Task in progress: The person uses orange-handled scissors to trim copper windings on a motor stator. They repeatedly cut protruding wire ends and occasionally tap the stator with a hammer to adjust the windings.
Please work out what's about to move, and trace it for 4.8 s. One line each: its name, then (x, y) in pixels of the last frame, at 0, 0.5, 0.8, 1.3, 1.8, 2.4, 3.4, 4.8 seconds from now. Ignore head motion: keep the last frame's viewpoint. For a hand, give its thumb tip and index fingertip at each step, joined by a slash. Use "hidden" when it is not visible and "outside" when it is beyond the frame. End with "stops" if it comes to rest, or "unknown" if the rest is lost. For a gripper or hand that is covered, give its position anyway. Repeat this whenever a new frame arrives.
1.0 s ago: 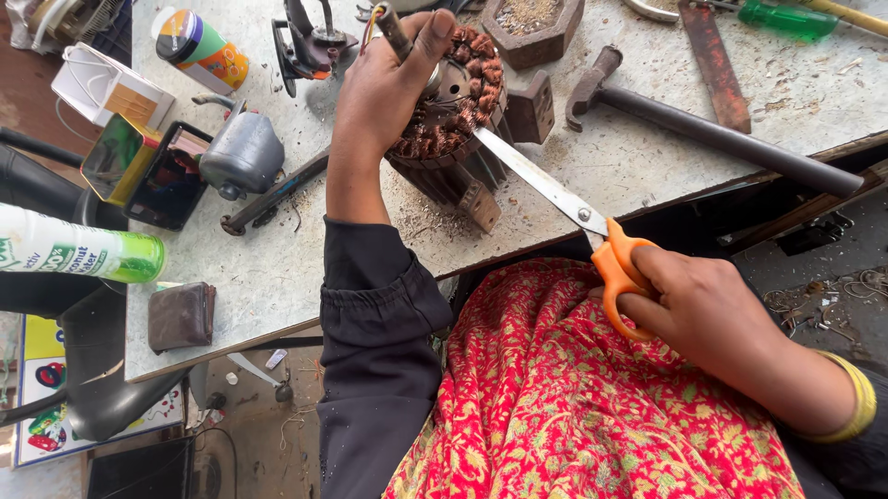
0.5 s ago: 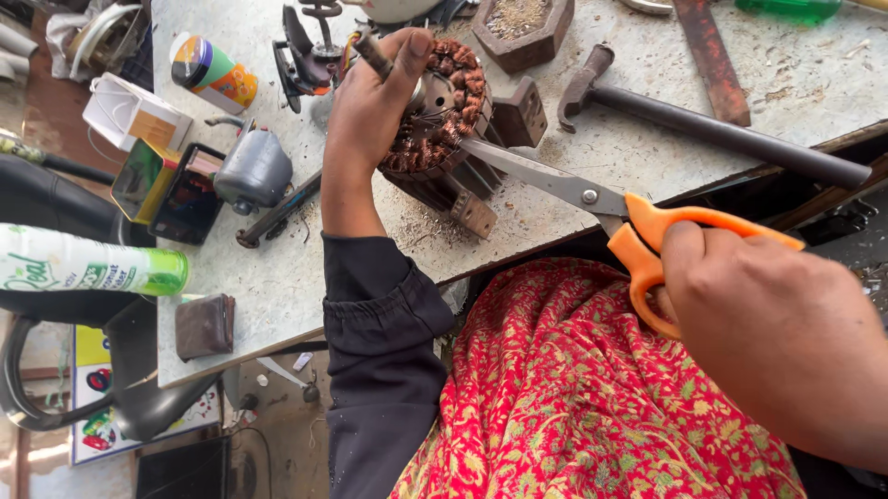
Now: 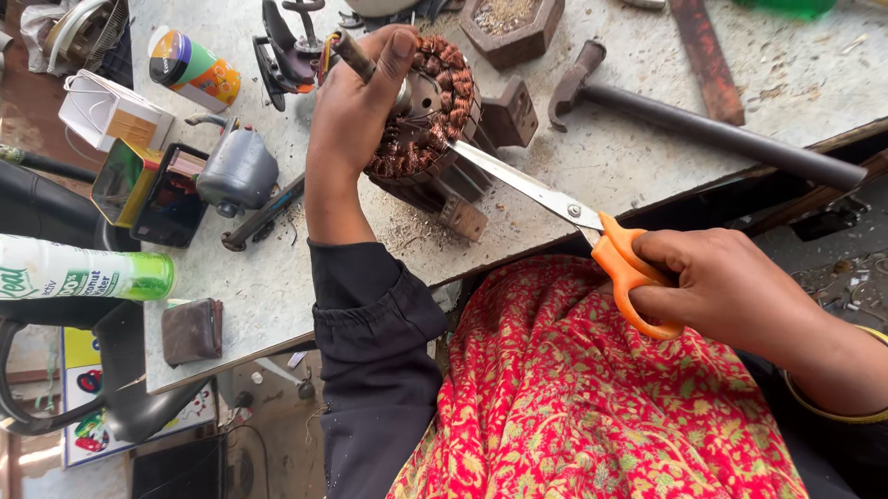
orange-handled scissors: (580, 215) (547, 240) (529, 218) (532, 258) (605, 231) (617, 222) (557, 248) (614, 255)
right hand: (625, 293)/(644, 275) (580, 299)/(579, 302) (555, 310)/(582, 298) (589, 326)/(609, 303) (653, 315)/(671, 294) (666, 319)/(705, 293) (583, 314)/(590, 319) (674, 305)/(677, 331)

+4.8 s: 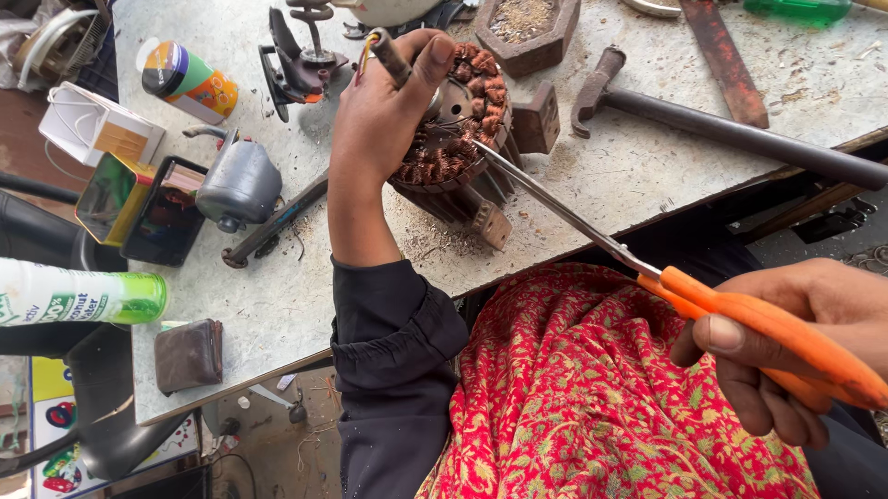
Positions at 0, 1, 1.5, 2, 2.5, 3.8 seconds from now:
orange-handled scissors: (638, 266) (678, 248) (655, 269) (626, 261) (636, 264) (586, 283)
left hand: (445, 49)/(441, 40) (457, 84)/(430, 28) (452, 67)/(449, 53) (446, 56)/(440, 44) (449, 47)/(437, 39) (442, 47)/(429, 37)
right hand: (706, 316)/(705, 342) (688, 305)/(680, 327) (730, 317)/(719, 340) (677, 308)/(692, 341) (704, 333)/(708, 345) (624, 348)/(613, 361)

